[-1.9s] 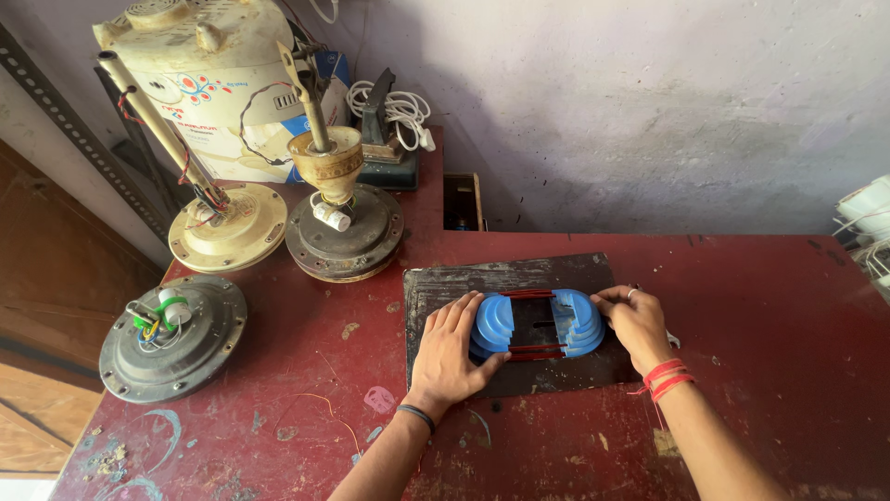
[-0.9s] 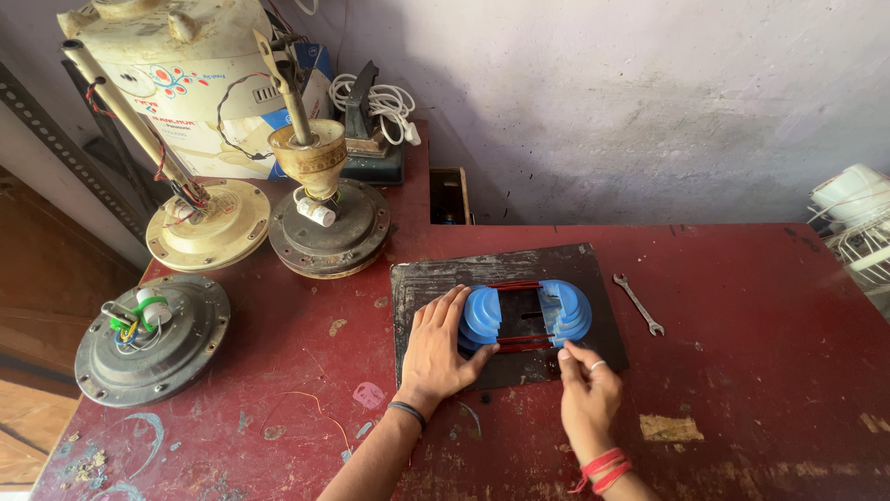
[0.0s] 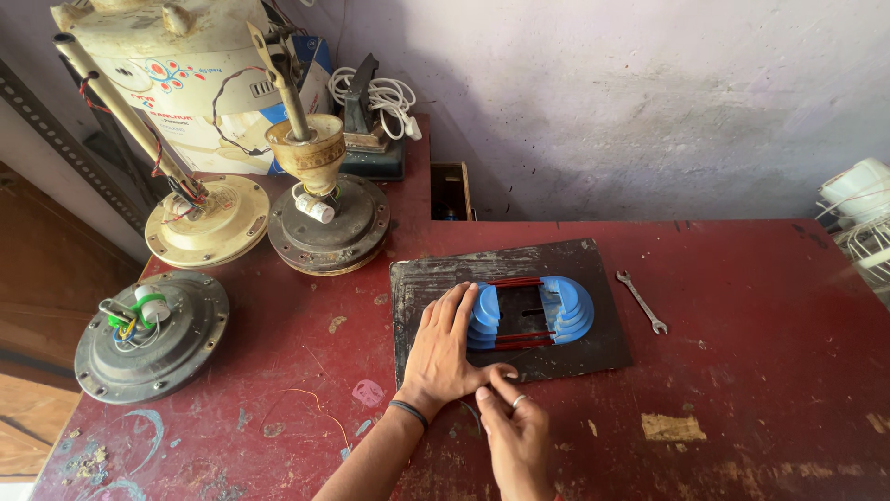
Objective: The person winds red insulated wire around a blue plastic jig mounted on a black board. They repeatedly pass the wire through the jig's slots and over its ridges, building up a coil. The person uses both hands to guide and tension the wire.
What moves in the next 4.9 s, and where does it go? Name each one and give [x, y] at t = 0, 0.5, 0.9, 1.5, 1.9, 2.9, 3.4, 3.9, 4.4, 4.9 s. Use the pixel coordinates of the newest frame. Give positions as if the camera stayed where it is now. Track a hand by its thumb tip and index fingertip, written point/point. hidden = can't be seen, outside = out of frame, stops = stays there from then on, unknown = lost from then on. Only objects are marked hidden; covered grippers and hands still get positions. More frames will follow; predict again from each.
red insulated wire: [520, 340] [522, 338] [521, 341] [522, 338] [501, 278] [515, 281] [519, 281] [522, 282] [522, 283] [528, 338]
left hand: [514, 372]/[470, 282] [495, 355]/[474, 282] [486, 349]/[475, 286] [469, 342]/[468, 289] [450, 317]/[450, 279] [449, 309]/[451, 301] [491, 347]/[467, 280] stops
right hand: [482, 395]/[489, 368] [444, 415]/[446, 386] [423, 433]/[422, 409] [432, 416]/[430, 406] [520, 262]/[530, 257] [520, 275]/[549, 275] [539, 274]/[554, 276] [565, 273]/[577, 282] [593, 301]/[592, 300] [591, 329]/[590, 320]

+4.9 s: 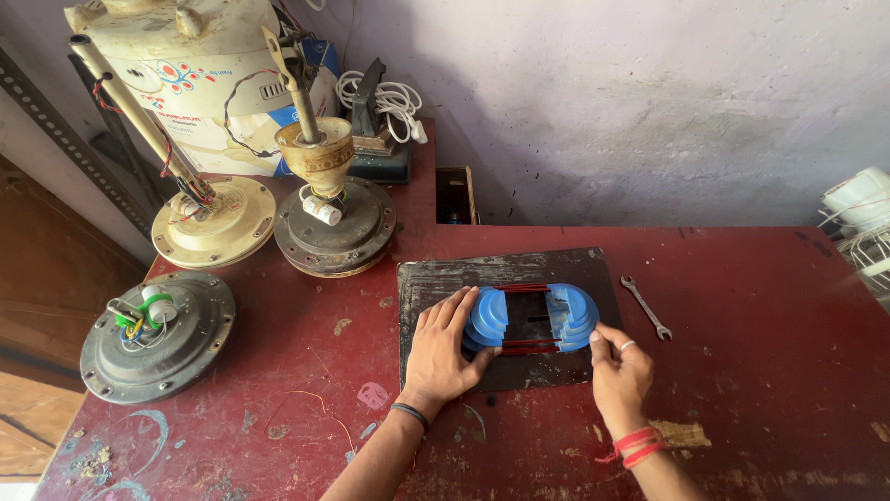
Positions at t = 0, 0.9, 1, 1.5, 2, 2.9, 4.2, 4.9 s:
red insulated wire: [531, 344] [525, 350] [526, 349] [525, 349] [504, 297] [520, 291] [525, 294] [530, 294]
left hand: [496, 350]/[471, 285] [514, 369]/[477, 289] [506, 365]/[478, 290] [475, 355]/[475, 292] [453, 327]/[459, 294] [455, 309]/[449, 306] [509, 360]/[471, 286] [507, 355]/[472, 288]
right hand: [595, 335]/[594, 326] [443, 405]/[440, 379] [437, 410]/[435, 382] [450, 414]/[450, 388] [519, 300]/[519, 298] [523, 283]/[543, 281] [546, 291]/[567, 293] [573, 290]/[589, 298]

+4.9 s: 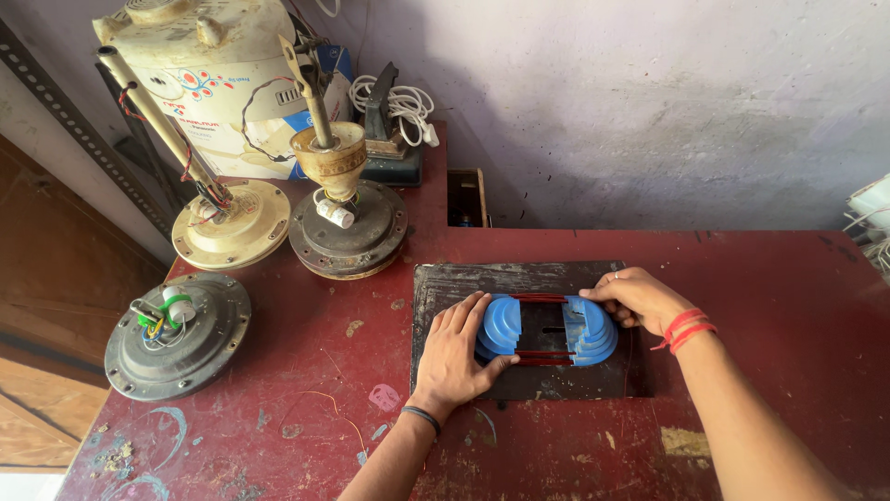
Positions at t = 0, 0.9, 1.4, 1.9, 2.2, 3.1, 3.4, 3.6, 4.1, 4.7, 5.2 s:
blue winding jig on black board: [545, 330] [547, 334] [545, 331] [543, 332] [542, 334] [542, 319] [541, 331] [540, 330] [542, 330] [535, 334] [524, 339]
red insulated wire: [542, 298] [546, 360] [541, 358] [539, 358] [538, 358] [540, 301] [541, 298] [539, 299] [539, 298] [531, 308] [522, 314]
left hand: [518, 360]/[483, 292] [506, 369]/[499, 307] [516, 385]/[502, 310] [518, 378]/[502, 307] [503, 362]/[479, 296] [485, 353]/[477, 296] [471, 337]/[474, 298] [467, 323]/[467, 294] [470, 315]/[464, 304] [477, 364]/[479, 301] [462, 314]/[476, 312]
right hand: [586, 294]/[603, 302] [593, 371]/[599, 355] [535, 388]/[552, 366] [461, 427]/[470, 399] [447, 444]/[454, 406] [509, 368]/[503, 361] [570, 289]/[572, 280] [568, 290]/[570, 283] [563, 287]/[575, 287] [571, 302]/[575, 301] [565, 309]/[569, 309]

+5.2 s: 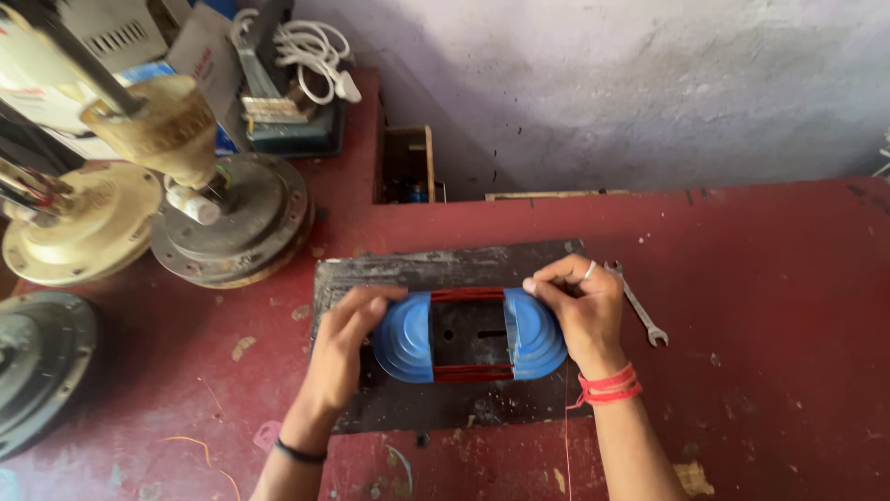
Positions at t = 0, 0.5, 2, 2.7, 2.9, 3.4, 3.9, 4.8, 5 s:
blue winding jig on black board: [470, 334] [471, 326] [475, 315] [479, 312] [482, 312] [472, 303] stops
red insulated wire: [470, 294] [478, 285] [486, 273] [481, 272] [483, 271] [474, 261] [482, 265] [482, 261] [486, 258]
left hand: [375, 305]/[401, 297] [438, 290]/[449, 290] [457, 278]/[465, 246] [453, 251]/[460, 233] [425, 229]/[433, 217] [380, 269]/[389, 255] [374, 284]/[396, 253] [396, 280]/[417, 260] [400, 278]/[420, 259]
right hand: [529, 284]/[535, 285] [538, 274]/[545, 275] [546, 256]/[544, 258] [545, 253]/[543, 257] [549, 253]/[547, 254] [529, 243]/[527, 242] [537, 247]/[537, 244] [578, 264]/[562, 263] [585, 281]/[586, 290]

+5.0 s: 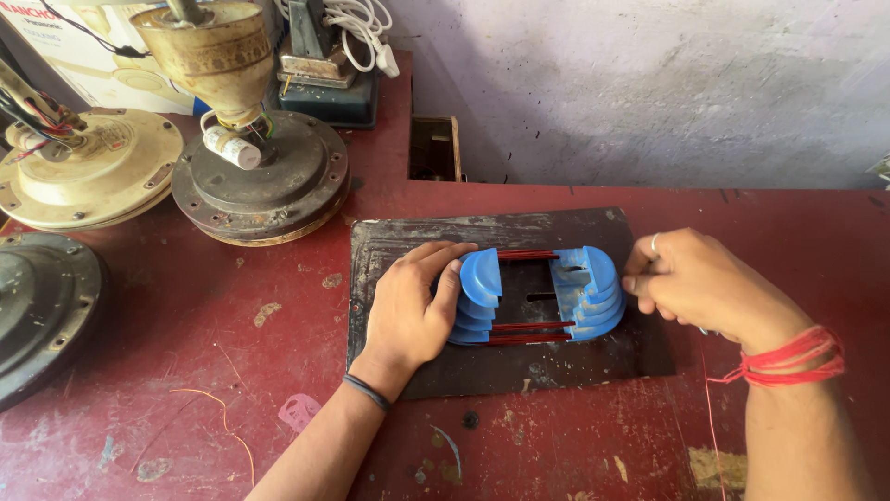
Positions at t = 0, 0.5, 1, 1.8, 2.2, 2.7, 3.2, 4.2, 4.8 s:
red insulated wire: [528, 255] [529, 331] [528, 331] [531, 257] [532, 257] [535, 259] [533, 263] [536, 270] [509, 261]
left hand: [455, 261]/[471, 246] [450, 260]/[468, 246] [452, 263]/[469, 247] [445, 319]/[489, 246] [472, 335]/[487, 226] [492, 330]/[491, 235] [508, 338]/[485, 231] [479, 335]/[494, 243] [435, 299]/[464, 252]
right hand: [634, 280]/[634, 289] [625, 302]/[634, 305] [559, 350]/[570, 354] [480, 348]/[500, 357] [481, 348]/[486, 352] [497, 391]/[511, 387] [411, 431]/[437, 405] [642, 239]/[643, 227] [557, 230]/[564, 233]

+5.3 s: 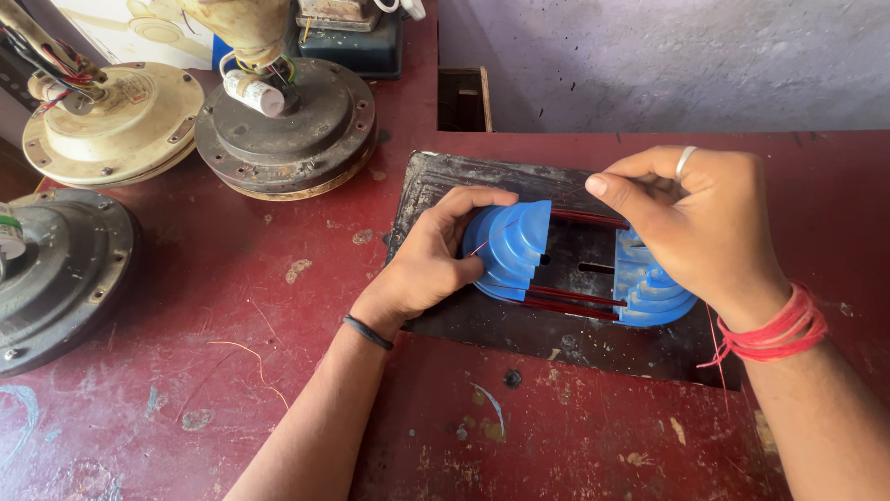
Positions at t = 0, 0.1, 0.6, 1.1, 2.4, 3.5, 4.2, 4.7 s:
blue winding jig on black board: [574, 262] [575, 262] [577, 265] [577, 267] [580, 273] [579, 274] [592, 269] [595, 252]
red insulated wire: [577, 217] [578, 218] [582, 221] [580, 221] [586, 228] [590, 227] [597, 225] [595, 208]
left hand: [478, 273]/[512, 201] [479, 274]/[513, 202] [481, 278]/[511, 206] [482, 249]/[501, 211] [478, 230]/[488, 212] [480, 237]/[488, 222] [555, 303]/[534, 198] [559, 287]/[524, 190]
right hand: [600, 183]/[602, 178] [598, 185]/[602, 178] [600, 195]/[606, 193] [606, 196]/[608, 194] [596, 214]/[597, 218] [624, 217]/[641, 226] [651, 213]/[649, 210] [699, 216]/[693, 223]

